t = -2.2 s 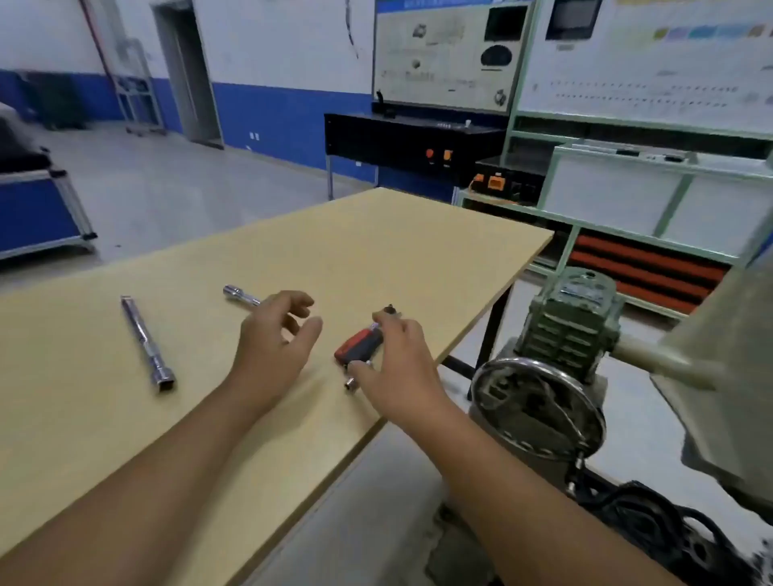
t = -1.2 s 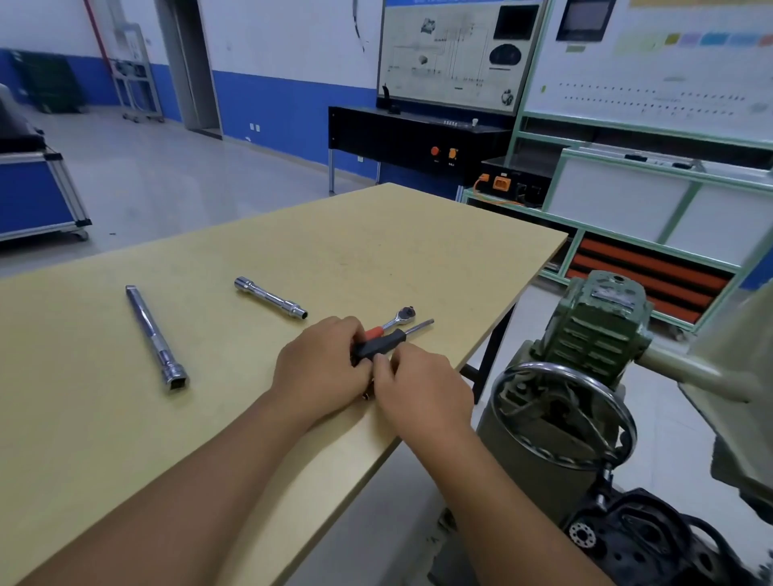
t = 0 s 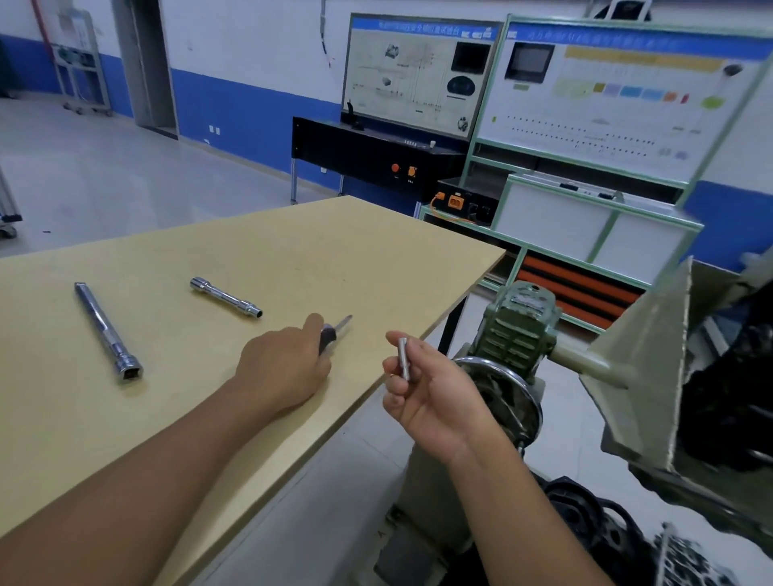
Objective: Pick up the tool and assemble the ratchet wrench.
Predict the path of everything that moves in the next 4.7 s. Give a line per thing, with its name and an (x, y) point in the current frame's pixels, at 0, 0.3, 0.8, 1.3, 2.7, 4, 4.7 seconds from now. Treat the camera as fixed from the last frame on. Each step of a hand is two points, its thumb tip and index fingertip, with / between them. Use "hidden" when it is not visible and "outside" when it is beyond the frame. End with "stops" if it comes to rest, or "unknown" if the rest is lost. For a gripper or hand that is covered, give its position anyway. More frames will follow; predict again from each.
red-handled ratchet wrench: (375, 341) (412, 346) outside outside outside outside outside
black-handled socket driver: (330, 335) (403, 337) outside outside outside outside outside
small chrome socket: (403, 359) (501, 357) outside outside outside outside outside
left hand: (322, 348)/(310, 336) (399, 361)/(396, 361) outside outside outside outside outside
right hand: (399, 345)/(381, 340) (498, 343)/(482, 327) outside outside outside outside outside

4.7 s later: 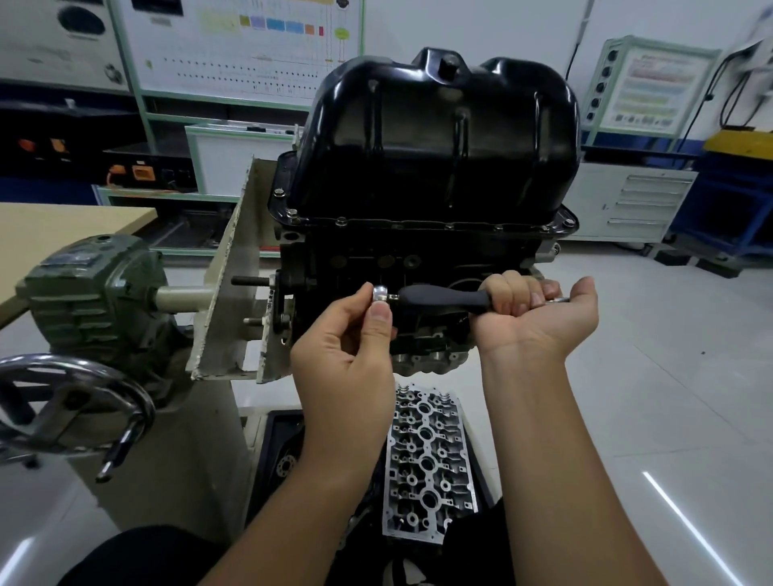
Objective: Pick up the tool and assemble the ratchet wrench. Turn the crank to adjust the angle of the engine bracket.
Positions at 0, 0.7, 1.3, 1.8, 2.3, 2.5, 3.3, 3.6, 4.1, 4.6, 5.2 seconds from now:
red-handled ratchet wrench: (380, 314) (384, 400) (393, 391) (434, 319) (411, 376) (300, 412) (317, 457) (317, 442) (81, 345) (87, 502) (114, 491)
black-handled socket driver: (463, 298) (442, 301) (369, 283) (385, 271) (374, 245) (269, 281) (289, 338) (300, 321) outside (50, 338) (81, 355)
small chrome socket: (558, 301) (478, 249) (389, 191) (314, 205) (281, 198) (148, 225) (186, 283) (195, 259) outside outside outside
engine with black oil pan on bracket: (425, 211) (425, 211) (425, 211) (425, 211) (425, 211) (425, 211) (433, 219) (435, 214) (392, 227) (393, 236) (383, 252)
left hand: (376, 304)/(373, 283) (376, 316)/(373, 305) (389, 316)/(401, 309) (389, 290)/(398, 237) (186, 276)/(201, 266) (27, 348)/(30, 334) (79, 377)/(80, 406) outside/(2, 401) (126, 427)/(131, 467) (59, 467)/(80, 498) (99, 429)/(132, 449)
right hand: (577, 272)/(551, 293) (544, 246)/(533, 284) (375, 246)/(347, 284) (366, 304)/(395, 264) (390, 267)/(390, 252) (294, 306)/(290, 296) (324, 355)/(322, 353) (329, 334)/(329, 334) (19, 333)/(18, 349) (95, 339)/(85, 350) (120, 342)/(117, 357)

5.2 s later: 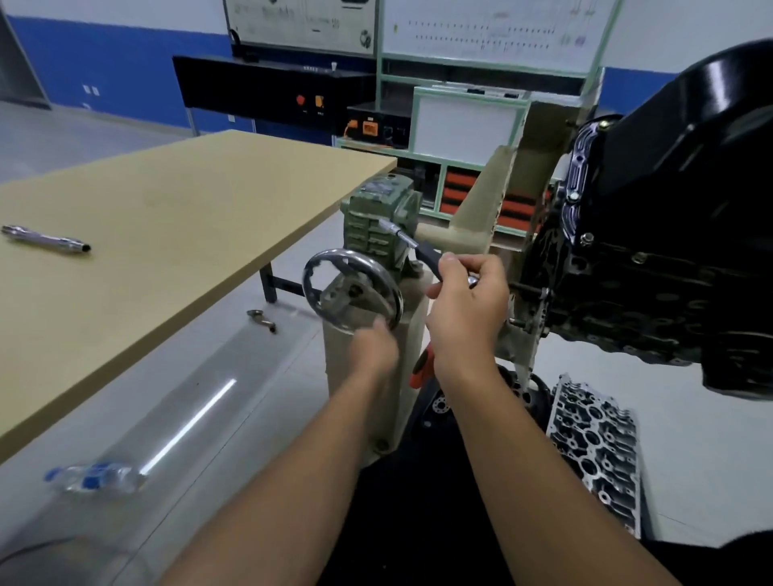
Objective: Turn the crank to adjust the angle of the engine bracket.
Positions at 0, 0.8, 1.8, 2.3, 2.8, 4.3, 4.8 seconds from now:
red-handled ratchet wrench: (428, 356) (436, 335) (478, 334) (485, 336) (486, 346) (587, 376) outside
black-handled socket driver: (428, 255) (431, 233) (462, 230) (463, 231) (463, 243) (571, 240) outside
small chrome socket: (389, 226) (390, 208) (416, 206) (412, 206) (416, 221) (507, 192) (701, 250)
chrome crank handwheel: (353, 291) (352, 290) (354, 291) (354, 290) (355, 289) (363, 289) (385, 287)
engine with black oil pan on bracket: (670, 230) (702, 241) (665, 268) (640, 283) (651, 305) (765, 361) outside
left hand: (374, 315)/(384, 338) (310, 308)/(311, 339) (298, 292)/(293, 321) (322, 321)/(318, 356) (351, 338)/(345, 366) (344, 283)/(325, 290) (590, 237)/(597, 225)
right hand: (453, 253)/(450, 263) (454, 227)/(453, 235) (487, 220)/(488, 230) (493, 225)/(493, 235) (487, 237)/(487, 247) (600, 251)/(603, 260) outside

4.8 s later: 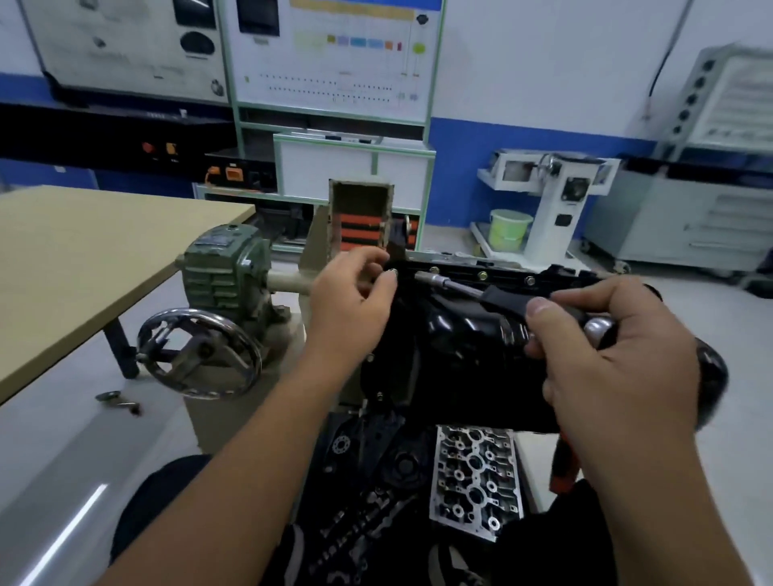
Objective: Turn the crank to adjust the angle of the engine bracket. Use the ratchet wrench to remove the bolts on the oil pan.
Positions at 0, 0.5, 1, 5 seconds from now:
red-handled ratchet wrench: (565, 453) (516, 352) hidden (533, 277)
black-handled socket driver: (504, 301) (449, 306) (440, 318) (429, 320)
small chrome socket: (429, 279) (388, 271) (394, 283) hidden
left hand: (389, 272)/(392, 261) (382, 296)/(379, 266) (378, 309)/(384, 264) (397, 293)/(403, 276)
right hand: (540, 301)/(549, 301) (472, 317)/(481, 325) (427, 326)/(451, 324) (495, 262)/(520, 240)

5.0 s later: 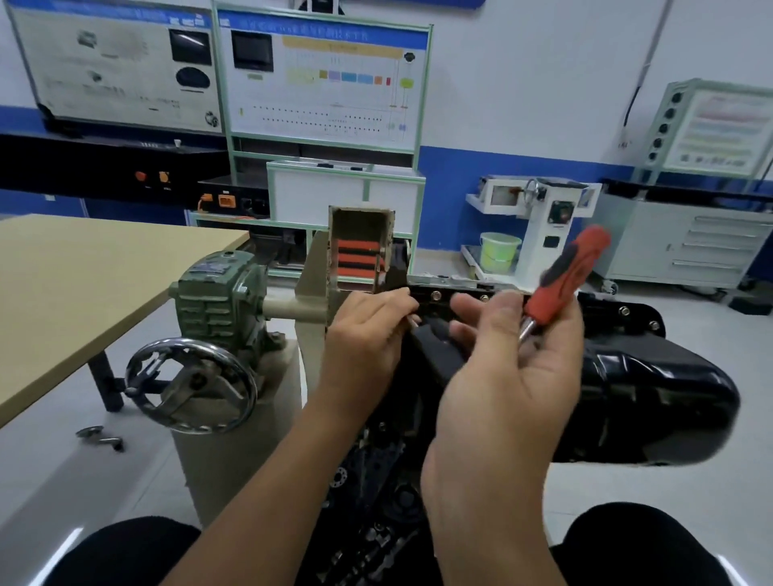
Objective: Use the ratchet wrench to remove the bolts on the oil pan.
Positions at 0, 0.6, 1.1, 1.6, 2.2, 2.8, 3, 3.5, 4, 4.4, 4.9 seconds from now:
red-handled ratchet wrench: (546, 302) (528, 425) (522, 454) (496, 458) (523, 435) (543, 416) (565, 348) (552, 331) (603, 363) (451, 482) (465, 511)
black-handled socket driver: (436, 347) (408, 365) (412, 376) (393, 372) (405, 374) (426, 358) (434, 343) (438, 348) (480, 344) (451, 355) (441, 369)
left hand: (399, 319)/(405, 301) (364, 325)/(390, 306) (417, 319)/(397, 320) (408, 302)/(406, 333) (406, 307)/(407, 334) (420, 309)/(410, 311) (419, 308)/(397, 302) (395, 314)/(404, 294) (434, 328)/(442, 312) (414, 329)/(423, 321) (409, 333)/(415, 323)
right hand: (507, 287)/(530, 264) (389, 385)/(414, 375) (435, 383)/(402, 396) (400, 378)/(372, 417) (395, 394)/(426, 416) (459, 410)/(454, 385) (470, 376)/(479, 345) (478, 396)/(461, 368) (568, 360)/(527, 382) (498, 394)/(487, 379) (496, 423)/(449, 448)

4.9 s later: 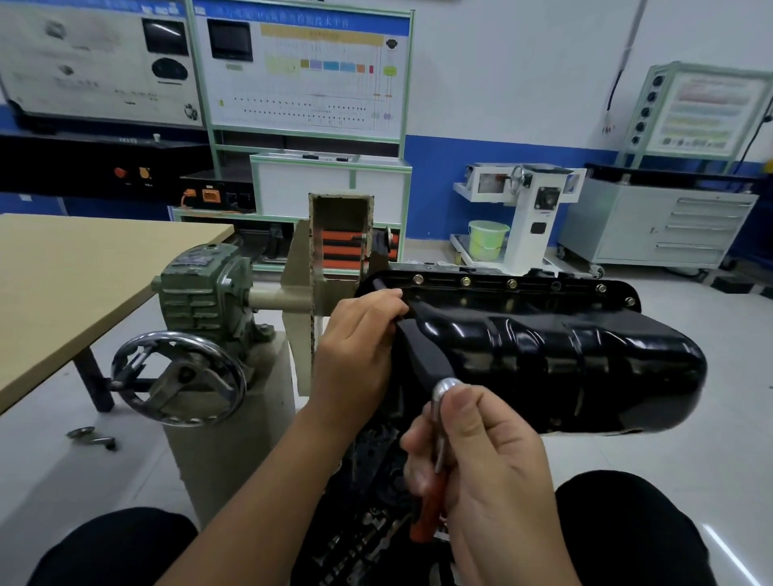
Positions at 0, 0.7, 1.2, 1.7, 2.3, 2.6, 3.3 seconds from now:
red-handled ratchet wrench: (437, 474) (439, 381) (458, 419) (443, 417) (427, 392) (447, 407) (476, 411)
black-handled socket driver: (419, 347) (415, 342) (370, 321) (403, 339) (402, 340) (420, 351) (446, 350)
left hand: (390, 315)/(396, 306) (404, 337)/(405, 320) (377, 317)/(363, 299) (370, 324)/(380, 296) (364, 288)/(372, 269) (361, 282)/(368, 275) (365, 284)/(368, 277)
right hand: (462, 388)/(425, 419) (442, 391)/(421, 415) (398, 381)/(409, 347) (384, 358)/(398, 394) (377, 346)/(399, 311) (400, 357)/(417, 322) (430, 355)/(453, 325)

